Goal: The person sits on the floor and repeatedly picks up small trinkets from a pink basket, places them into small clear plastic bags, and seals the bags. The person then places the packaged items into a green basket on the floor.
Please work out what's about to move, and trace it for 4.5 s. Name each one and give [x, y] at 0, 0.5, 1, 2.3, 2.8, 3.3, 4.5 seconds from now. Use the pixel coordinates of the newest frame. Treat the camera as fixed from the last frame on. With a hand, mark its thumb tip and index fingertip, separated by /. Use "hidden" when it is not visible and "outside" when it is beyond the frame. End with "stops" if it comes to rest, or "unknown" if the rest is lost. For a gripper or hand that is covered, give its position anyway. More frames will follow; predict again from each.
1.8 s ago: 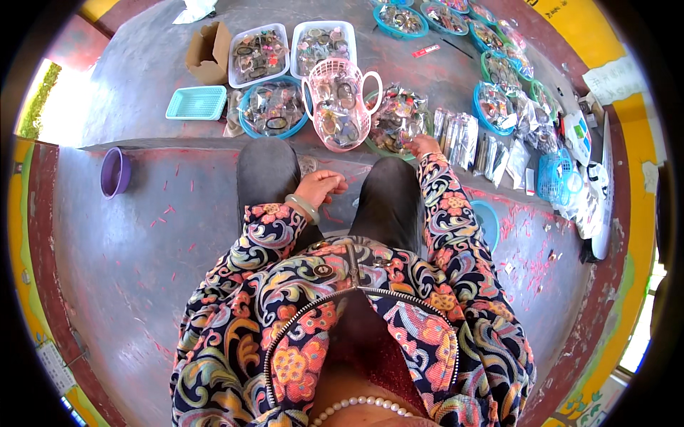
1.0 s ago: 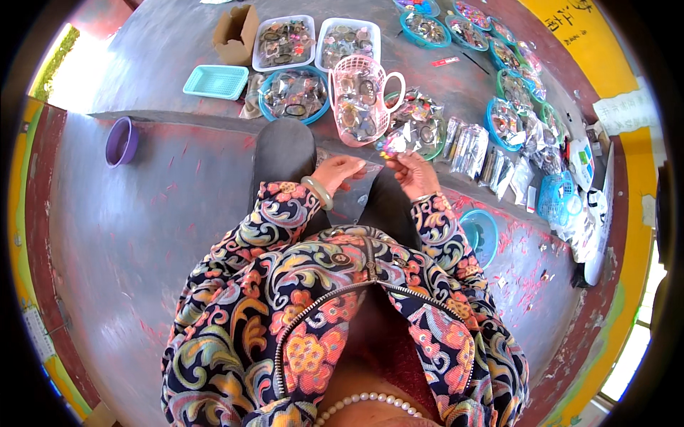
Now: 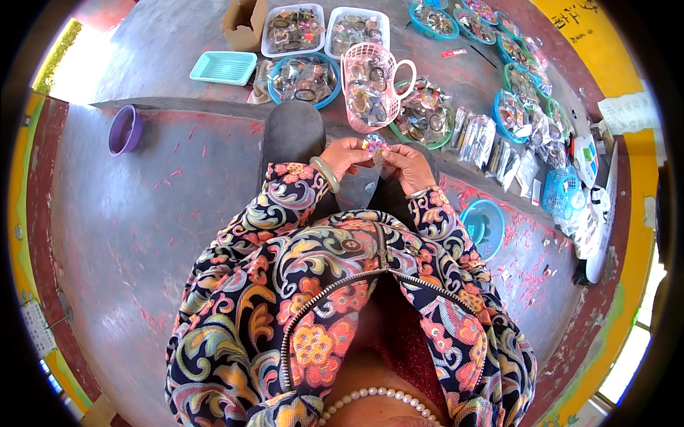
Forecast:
left hand: [370, 153]/[370, 152] [364, 135]/[369, 141] [369, 146]/[373, 147] [374, 153]/[376, 153] [372, 155]/[374, 155] [369, 146]/[372, 148] [370, 150]/[370, 152]

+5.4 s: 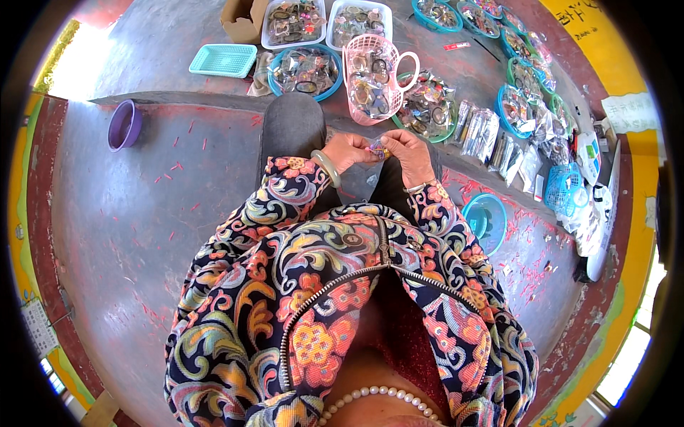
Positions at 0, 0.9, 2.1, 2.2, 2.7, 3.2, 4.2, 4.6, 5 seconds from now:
left hand: [376, 156]/[378, 153] [365, 128]/[376, 140] [370, 143]/[373, 141] [370, 144]/[372, 143] [371, 147]/[375, 146] [369, 139]/[373, 139] [369, 146]/[370, 141] [369, 138]/[370, 140] [370, 140]/[371, 142]
right hand: [385, 140]/[384, 139] [395, 153]/[387, 137] [387, 141]/[383, 144] [391, 138]/[385, 141] [392, 137]/[385, 142] [385, 145]/[383, 145] [382, 148]/[381, 145] [379, 156]/[378, 141] [379, 163]/[374, 144]

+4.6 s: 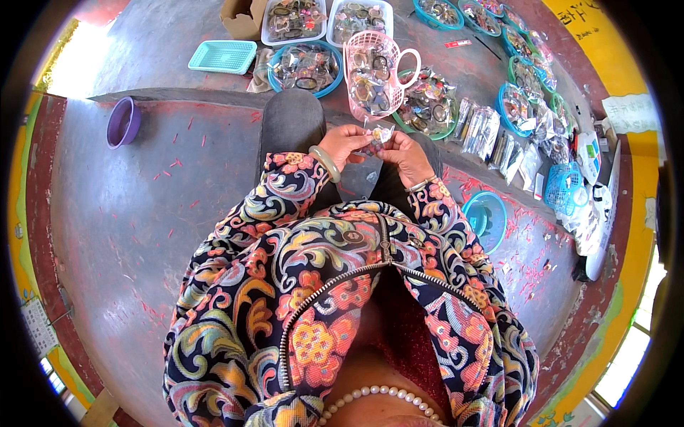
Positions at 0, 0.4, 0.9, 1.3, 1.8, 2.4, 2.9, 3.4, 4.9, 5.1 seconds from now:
left hand: [370, 135]/[371, 136] [371, 137]/[372, 139] [373, 139]/[373, 139] [370, 149]/[373, 140] [370, 141]/[373, 138] [370, 133]/[372, 134] [370, 140]/[372, 139] [372, 138]/[374, 140] [372, 140]/[373, 142] [370, 134]/[371, 137]
right hand: [380, 153]/[379, 137] [380, 160]/[375, 140] [386, 142]/[384, 139] [392, 136]/[391, 139] [395, 136]/[393, 137] [394, 136]/[393, 137] [390, 138]/[389, 139] [392, 138]/[390, 139] [387, 137]/[385, 140] [384, 142]/[383, 143]

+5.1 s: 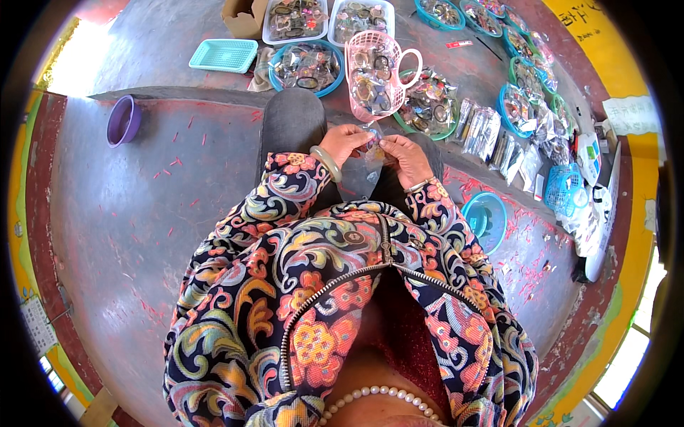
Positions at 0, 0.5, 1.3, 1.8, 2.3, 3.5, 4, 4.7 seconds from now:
bagged hair tie with colorful beads: [373, 144] [374, 137] [375, 135] [373, 132] [373, 133] [375, 132] [385, 92] hidden
right hand: [384, 142]/[383, 143] [387, 139]/[387, 139] [383, 143]/[385, 144] [384, 145]/[384, 147] [385, 145]/[384, 147] [388, 138]/[388, 139] [400, 81]/[398, 82] [452, 138]/[448, 136]

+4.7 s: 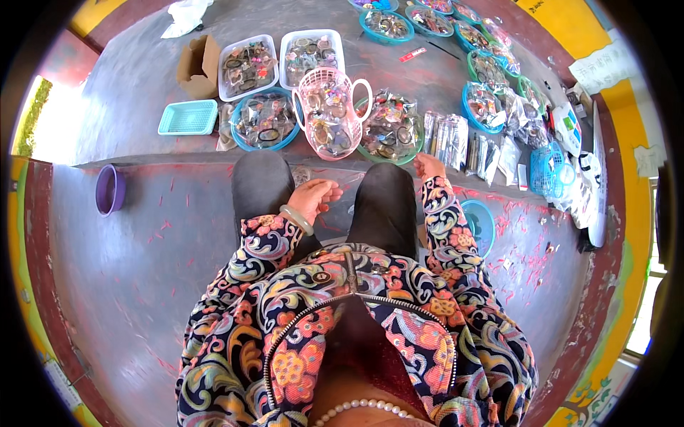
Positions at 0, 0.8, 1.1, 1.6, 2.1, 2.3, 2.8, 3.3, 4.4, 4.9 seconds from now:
bagged large black hair tie: [405, 136] [402, 137] [399, 137] [336, 184] [335, 186] [334, 189] [333, 195] [333, 195] [333, 191] [339, 197]
left hand: [328, 182]/[335, 185] [331, 186]/[337, 191] [331, 185]/[337, 189] [333, 183]/[336, 182] [332, 180]/[337, 179] [331, 178]/[337, 178] [331, 177]/[338, 179] [332, 178]/[340, 181] [340, 195]/[342, 191] [343, 207]/[346, 201]
right hand: [419, 155]/[416, 154] [405, 142]/[408, 138] [408, 142]/[413, 137] [355, 176]/[355, 177] [355, 183]/[354, 182] [354, 185]/[352, 184] [352, 182]/[350, 181] [349, 181]/[348, 181] [349, 178]/[348, 179] [352, 175]/[351, 177]

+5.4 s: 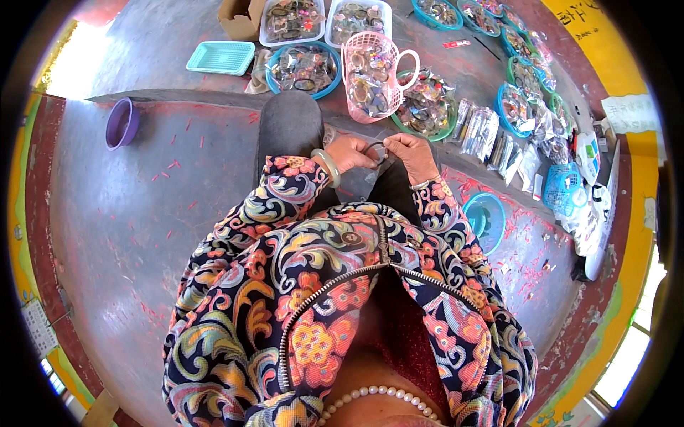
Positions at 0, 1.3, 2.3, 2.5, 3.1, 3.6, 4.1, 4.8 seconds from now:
bagged large black hair tie: [376, 154] [383, 73] [367, 65] stops
bagged pair of small dark hair ties: hidden hidden hidden [421, 128] [422, 122] [375, 126] [371, 133] [376, 145]
left hand: [374, 164]/[376, 159] [364, 138]/[369, 138] [366, 147]/[370, 149] [366, 148]/[370, 150] [367, 146]/[371, 149] [362, 125]/[371, 133] [360, 127]/[364, 127] [366, 130]/[373, 133]
right hand: [390, 139]/[387, 143] [399, 85]/[396, 87] [436, 130]/[434, 134] [427, 128]/[427, 132] [435, 121]/[430, 122] [402, 142]/[391, 139] [394, 149]/[390, 149] [391, 148]/[388, 144]

